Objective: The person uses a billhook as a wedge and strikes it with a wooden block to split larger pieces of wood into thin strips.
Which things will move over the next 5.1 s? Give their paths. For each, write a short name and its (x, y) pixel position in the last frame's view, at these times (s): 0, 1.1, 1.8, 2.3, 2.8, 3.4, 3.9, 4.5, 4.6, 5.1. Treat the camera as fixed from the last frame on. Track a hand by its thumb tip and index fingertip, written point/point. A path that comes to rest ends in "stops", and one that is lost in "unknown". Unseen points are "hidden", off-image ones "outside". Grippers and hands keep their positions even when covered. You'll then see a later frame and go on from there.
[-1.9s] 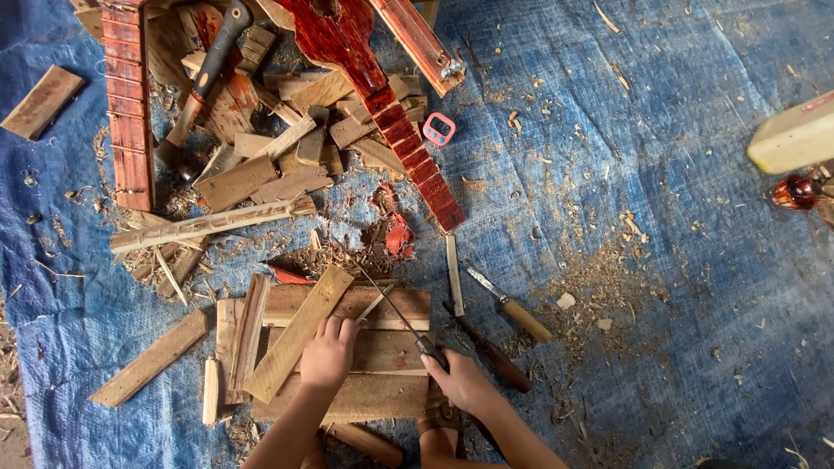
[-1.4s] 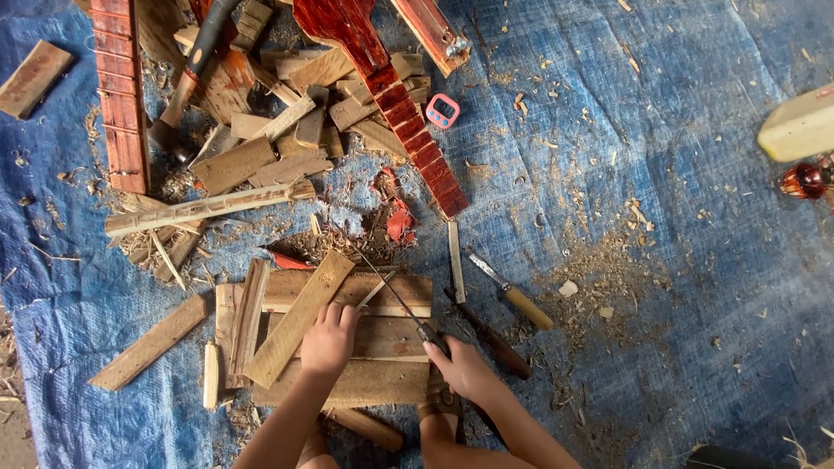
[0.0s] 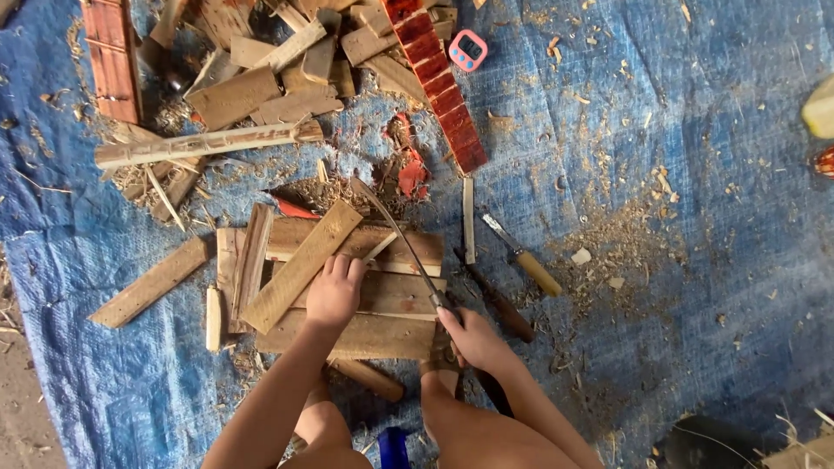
right hand: (442, 310)/(445, 334) (448, 303)/(444, 341) (439, 309)/(456, 319) (454, 303)/(449, 326) (443, 316)/(446, 331) (446, 315)/(452, 328) (451, 310)/(446, 338) (444, 311)/(446, 343) (445, 308)/(444, 345) (448, 310)/(460, 319)

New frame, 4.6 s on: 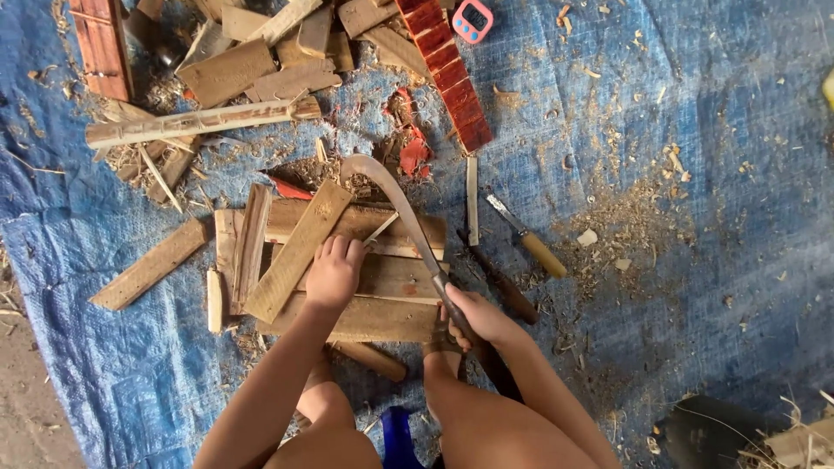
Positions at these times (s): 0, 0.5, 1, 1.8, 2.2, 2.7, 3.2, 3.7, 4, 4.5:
right hand: (448, 284)/(446, 321) (450, 287)/(462, 295) (451, 283)/(449, 318) (446, 290)/(457, 308) (448, 291)/(461, 299) (454, 287)/(464, 301) (451, 290)/(456, 318) (450, 292)/(458, 307) (453, 290)/(456, 319) (448, 289)/(468, 299)

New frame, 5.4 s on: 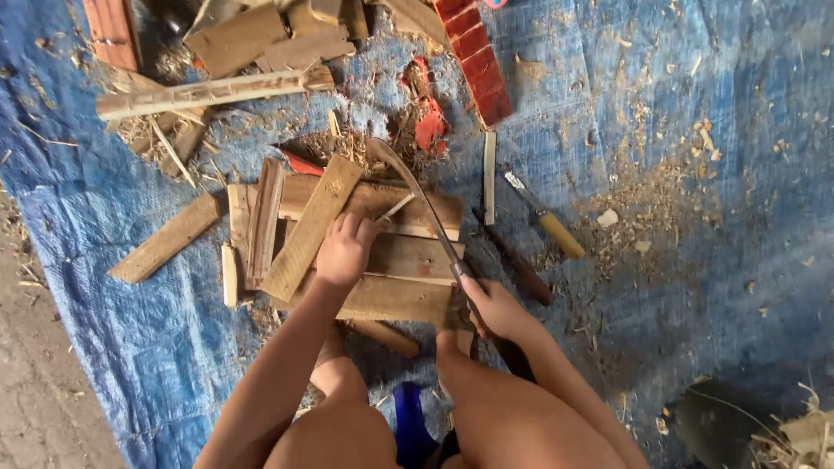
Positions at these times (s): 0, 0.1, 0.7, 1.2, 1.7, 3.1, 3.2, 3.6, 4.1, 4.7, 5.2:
billhook with curved blade and dark handle: (456, 264) (455, 261) (454, 266) (464, 259) (453, 263) (457, 260) (462, 251) (460, 258) (459, 256) (454, 252) (480, 241)
right hand: (466, 279)/(466, 310) (467, 277)/(466, 310) (463, 281)/(463, 308) (472, 278)/(477, 283) (461, 281)/(473, 288) (465, 278)/(475, 285) (470, 272)/(476, 284) (469, 274)/(475, 292) (464, 278)/(483, 282) (460, 274)/(464, 294) (490, 267)/(477, 282)

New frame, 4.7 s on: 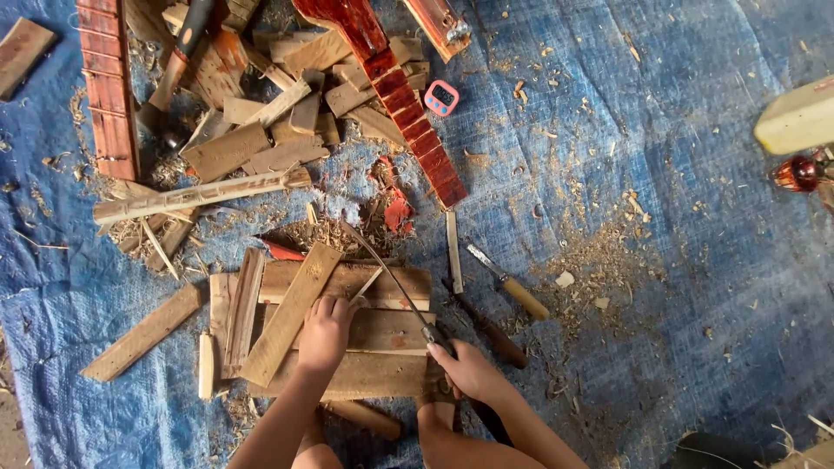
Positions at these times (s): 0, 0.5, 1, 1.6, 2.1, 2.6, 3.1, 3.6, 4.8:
billhook with curved blade and dark handle: (426, 328) (448, 315) (424, 339) (425, 341) (430, 328) (422, 338) (428, 325) stops
right hand: (433, 349)/(440, 369) (458, 338)/(449, 354) (433, 354)/(444, 365) (433, 356)/(444, 372) (435, 344)/(433, 369) (429, 350)/(440, 370) (431, 348)/(459, 340) (433, 345)/(452, 342) (435, 348)/(444, 359)

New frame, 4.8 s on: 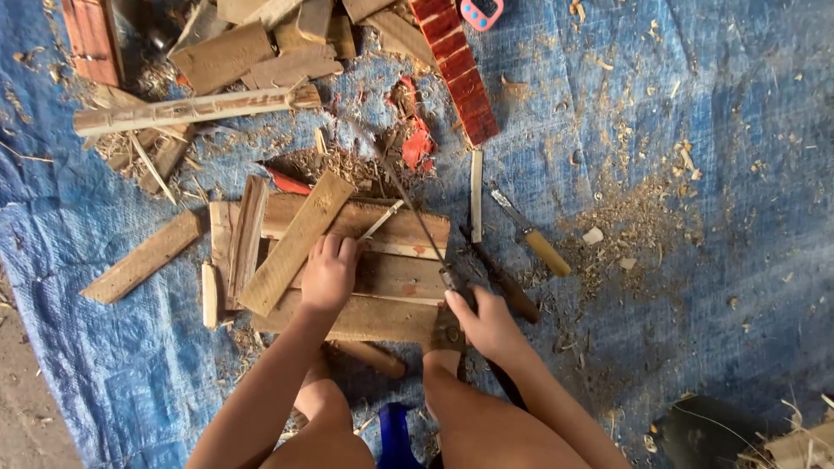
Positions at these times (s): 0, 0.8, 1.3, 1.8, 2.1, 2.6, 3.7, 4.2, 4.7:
right hand: (449, 293)/(457, 304) (450, 289)/(452, 310) (445, 299)/(457, 312) (452, 294)/(455, 303) (443, 296)/(457, 305) (451, 286)/(462, 287) (451, 297)/(462, 309) (444, 300)/(455, 314) (445, 299)/(455, 310)

